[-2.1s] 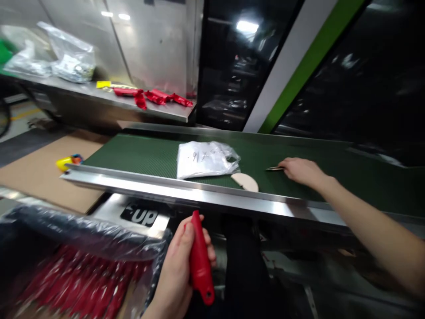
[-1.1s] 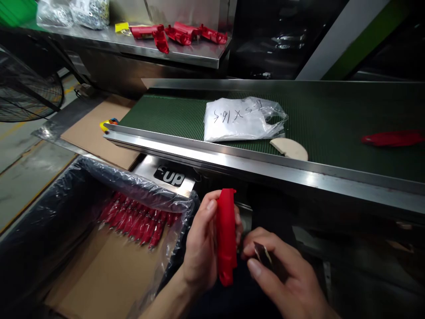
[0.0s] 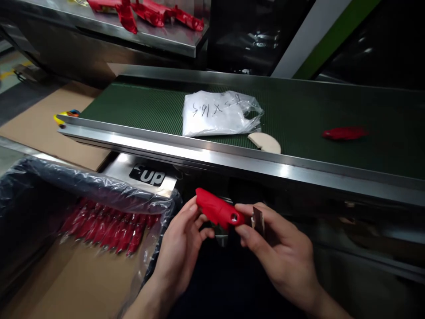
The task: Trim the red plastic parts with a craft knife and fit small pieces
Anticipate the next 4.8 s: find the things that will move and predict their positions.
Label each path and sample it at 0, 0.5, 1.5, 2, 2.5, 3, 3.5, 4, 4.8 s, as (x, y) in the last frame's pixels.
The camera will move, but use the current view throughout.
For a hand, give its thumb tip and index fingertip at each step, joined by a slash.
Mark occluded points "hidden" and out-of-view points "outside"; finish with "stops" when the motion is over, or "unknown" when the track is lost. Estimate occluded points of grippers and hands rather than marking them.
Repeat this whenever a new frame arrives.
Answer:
red plastic handle shell: (219, 210) (225, 211) (219, 209) (219, 211) (207, 253) (213, 264) (217, 264) (220, 266) (218, 256)
craft knife with cream handle: (258, 222) (264, 215) (266, 216) (265, 220) (245, 216) (241, 217) (245, 216) (248, 217) (268, 260)
left hand: (200, 203)/(208, 198) (209, 214)/(216, 211) (193, 214)/(194, 206) (192, 208)/(199, 203) (207, 227)/(212, 213) (210, 235)/(216, 219) (215, 235)/(222, 220) (219, 238)/(224, 223) (216, 227)/(221, 214)
right hand: (239, 231)/(236, 209) (250, 217)/(240, 198) (252, 214)/(246, 198) (247, 230)/(239, 214) (248, 228)/(227, 207) (254, 232)/(232, 220) (258, 229)/(237, 216) (261, 233)/(241, 218) (262, 274)/(233, 260)

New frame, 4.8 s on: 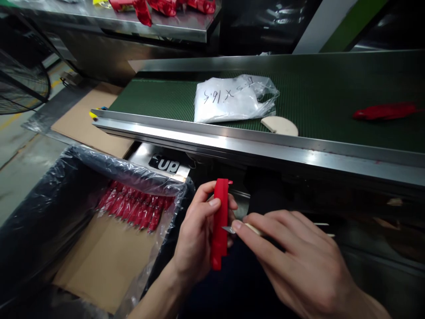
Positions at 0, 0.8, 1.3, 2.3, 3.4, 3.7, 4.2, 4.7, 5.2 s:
red plastic handle shell: (220, 223) (224, 224) (240, 248) (242, 248) (265, 262) (265, 263) (265, 264) (270, 273) (265, 275)
craft knife with cream handle: (269, 232) (287, 223) (309, 214) (316, 214) (319, 213) (326, 220) (326, 221) (321, 206) (334, 226)
left hand: (219, 199)/(224, 189) (243, 204)/(230, 190) (267, 233)/(252, 213) (273, 229)/(257, 210) (277, 228)/(296, 224) (278, 227)/(296, 219) (279, 230)/(294, 220) (282, 240)/(302, 231) (274, 235)/(299, 239)
right hand: (263, 245)/(234, 228) (299, 240)/(276, 222) (298, 227)/(280, 207) (300, 222)/(287, 205) (312, 228)/(309, 207) (317, 234)/(307, 216) (318, 235)/(308, 218) (317, 222)/(313, 204) (313, 235)/(305, 222)

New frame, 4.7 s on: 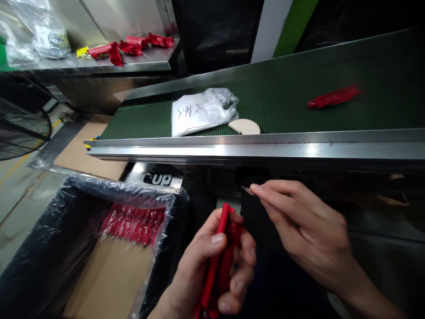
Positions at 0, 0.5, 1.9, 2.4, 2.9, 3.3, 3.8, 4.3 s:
red plastic handle shell: (220, 261) (217, 262) (232, 238) (281, 91) (273, 101) stops
red plastic handle shell: (334, 97) (334, 97) (334, 97) (334, 97) (348, 72) (288, 143) (230, 218) (210, 242)
craft knife with cream handle: (262, 195) (271, 210) (297, 185) (266, 202) (281, 186) (303, 183) (263, 181) (235, 194)
left hand: (221, 229)/(240, 219) (218, 227)/(237, 226) (237, 202)/(249, 205) (291, 96)/(289, 82) (338, 87)/(353, 61) (282, 164)/(286, 115) (222, 209)/(224, 183) (205, 207)/(214, 200)
right hand: (266, 210)/(250, 195) (262, 222)/(243, 211) (294, 196)/(286, 183) (267, 205)/(258, 196) (284, 187)/(273, 180) (308, 163)/(290, 164) (260, 192)/(257, 170) (244, 205)/(222, 192)

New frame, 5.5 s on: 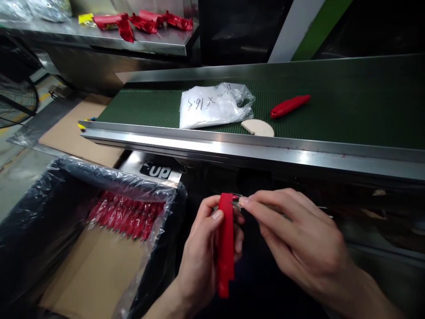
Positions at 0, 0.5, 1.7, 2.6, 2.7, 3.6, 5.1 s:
red plastic handle shell: (226, 245) (220, 236) (213, 220) (232, 260) (232, 262) (236, 269) (230, 293)
craft knife with cream handle: (259, 206) (274, 234) (275, 250) (299, 200) (301, 188) (289, 219) (303, 207)
left hand: (222, 209)/(231, 206) (217, 203)/(224, 198) (208, 190)/(215, 186) (261, 250)/(248, 227) (258, 253)/(249, 231) (254, 263)/(266, 241) (241, 246)/(287, 269)
right hand: (264, 220)/(243, 203) (263, 245)/(237, 229) (277, 263)/(245, 252) (290, 212)/(274, 193) (298, 210)/(285, 188) (286, 227)/(270, 209) (311, 223)/(304, 205)

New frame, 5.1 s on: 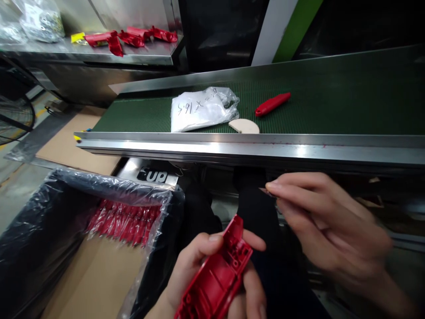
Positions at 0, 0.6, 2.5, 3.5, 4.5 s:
red plastic handle shell: (216, 276) (216, 249) (172, 207) hidden (172, 208)
craft knife with cream handle: (279, 194) (258, 197) (304, 91) (301, 126) (301, 126)
small clear plastic bag: hidden hidden hidden (214, 105) (243, 88)
left hand: (225, 234)/(264, 249) (213, 213)/(232, 210) (168, 189)/(175, 182) unknown
right hand: (285, 207)/(271, 188) (233, 193)/(235, 196) (299, 95)/(293, 86) (210, 108)/(215, 108) (263, 74)/(267, 78)

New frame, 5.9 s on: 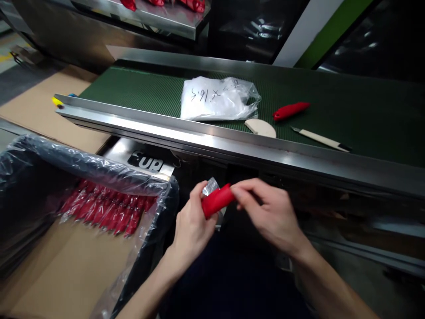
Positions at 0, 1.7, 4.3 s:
small clear plastic bag: (212, 193) (199, 202) hidden
left hand: (212, 212)/(206, 187) (196, 204)/(198, 202) unknown
right hand: (238, 193)/(233, 195) (236, 226)/(225, 223) (273, 154)/(275, 147)

